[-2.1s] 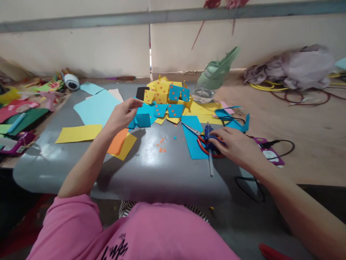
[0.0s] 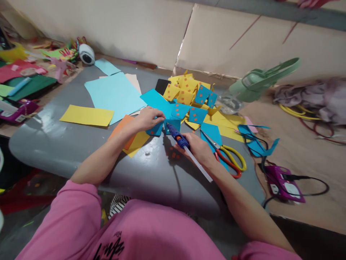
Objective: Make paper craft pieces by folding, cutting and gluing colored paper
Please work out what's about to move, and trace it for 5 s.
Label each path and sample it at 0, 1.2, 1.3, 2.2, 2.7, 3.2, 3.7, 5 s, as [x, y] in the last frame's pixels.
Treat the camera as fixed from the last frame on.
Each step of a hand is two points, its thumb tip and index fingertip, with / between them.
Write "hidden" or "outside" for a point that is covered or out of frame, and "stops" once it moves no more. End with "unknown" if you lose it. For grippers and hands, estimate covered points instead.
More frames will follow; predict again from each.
blue hot glue gun: [178, 137] [177, 138] [177, 138] [178, 137] [178, 138] [177, 139] [177, 139] [206, 144]
right hand: [174, 144]/[176, 138] [173, 145]/[176, 138] [173, 144]/[176, 138] [174, 144]/[179, 139] [174, 145]/[178, 140] [174, 145]/[178, 140] [175, 145]/[177, 140] [204, 151]/[204, 142]

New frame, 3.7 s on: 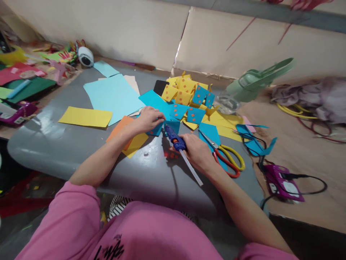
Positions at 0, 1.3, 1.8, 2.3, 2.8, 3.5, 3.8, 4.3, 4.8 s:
blue hot glue gun: [175, 139] [204, 145] [231, 157] [221, 154] stops
right hand: [174, 146]/[176, 140] [202, 151]/[202, 142] [227, 151]/[222, 147] [176, 157]/[177, 158] [176, 149]/[175, 150] [176, 145]/[174, 147] [176, 145]/[174, 148] [174, 145]/[172, 145] [175, 141]/[175, 143]

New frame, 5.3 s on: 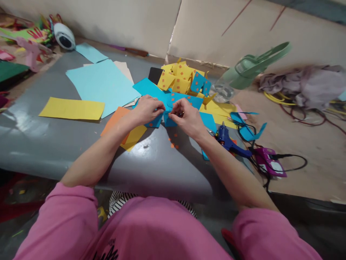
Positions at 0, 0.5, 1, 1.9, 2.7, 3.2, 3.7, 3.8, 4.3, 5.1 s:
blue hot glue gun: [226, 139] [226, 139] [226, 139] [226, 139] [226, 139] [226, 139] [230, 144] [230, 143] [225, 136] [194, 134]
left hand: [162, 109]/[163, 111] [166, 109]/[166, 109] [166, 109]/[165, 111] [159, 114]/[163, 112] [160, 113]/[162, 113] [167, 113]/[164, 114] [166, 105]/[165, 112] [163, 97]/[163, 104] [169, 104]/[166, 102] [165, 116]/[165, 117]
right hand: [170, 115]/[173, 111] [170, 107]/[176, 106] [172, 110]/[173, 113] [170, 114]/[170, 116] [171, 112]/[173, 115] [210, 138]/[210, 138] [229, 151]/[225, 140] [229, 151]/[226, 144] [207, 141]/[204, 140] [187, 138]/[192, 141]

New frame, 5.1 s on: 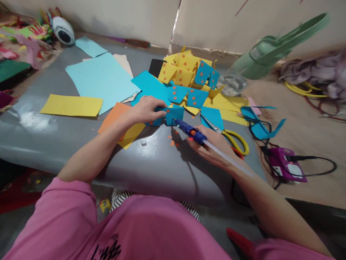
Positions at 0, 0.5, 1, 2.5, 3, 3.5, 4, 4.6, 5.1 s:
blue hot glue gun: [191, 131] [189, 131] [189, 130] [187, 130] [188, 130] [194, 130] [235, 140] stops
right hand: [188, 136]/[193, 139] [187, 136]/[192, 138] [187, 135]/[190, 135] [187, 137]/[190, 135] [187, 136]/[191, 136] [190, 136]/[194, 134] [238, 147]/[237, 138] [178, 137]/[177, 139] [175, 140]/[175, 142]

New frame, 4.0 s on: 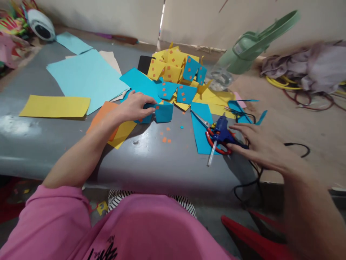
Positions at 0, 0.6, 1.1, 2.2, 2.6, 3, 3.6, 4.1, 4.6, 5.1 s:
small orange paper dot: hidden hidden [164, 137] [163, 134] [163, 114] [162, 113] stops
right hand: [225, 139]/[225, 130] [169, 132]/[168, 135] [167, 135]/[167, 138] [164, 135]/[165, 138] [165, 111]/[164, 114] [162, 108]/[163, 113] [166, 119]/[162, 114] [162, 122]/[159, 115] [175, 122]/[173, 119] [222, 142]/[222, 133]

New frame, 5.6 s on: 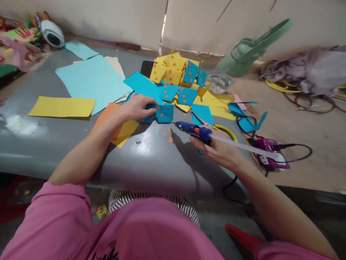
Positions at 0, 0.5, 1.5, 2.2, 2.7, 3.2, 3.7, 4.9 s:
blue hot glue gun: [196, 131] [185, 127] [181, 127] [221, 135] [216, 133] stops
right hand: [190, 136]/[194, 139] [180, 130]/[186, 135] [178, 130]/[184, 134] [217, 143]/[219, 136] [183, 132]/[182, 134] [170, 137]/[169, 138] [173, 137]/[176, 140] [181, 134]/[173, 136]

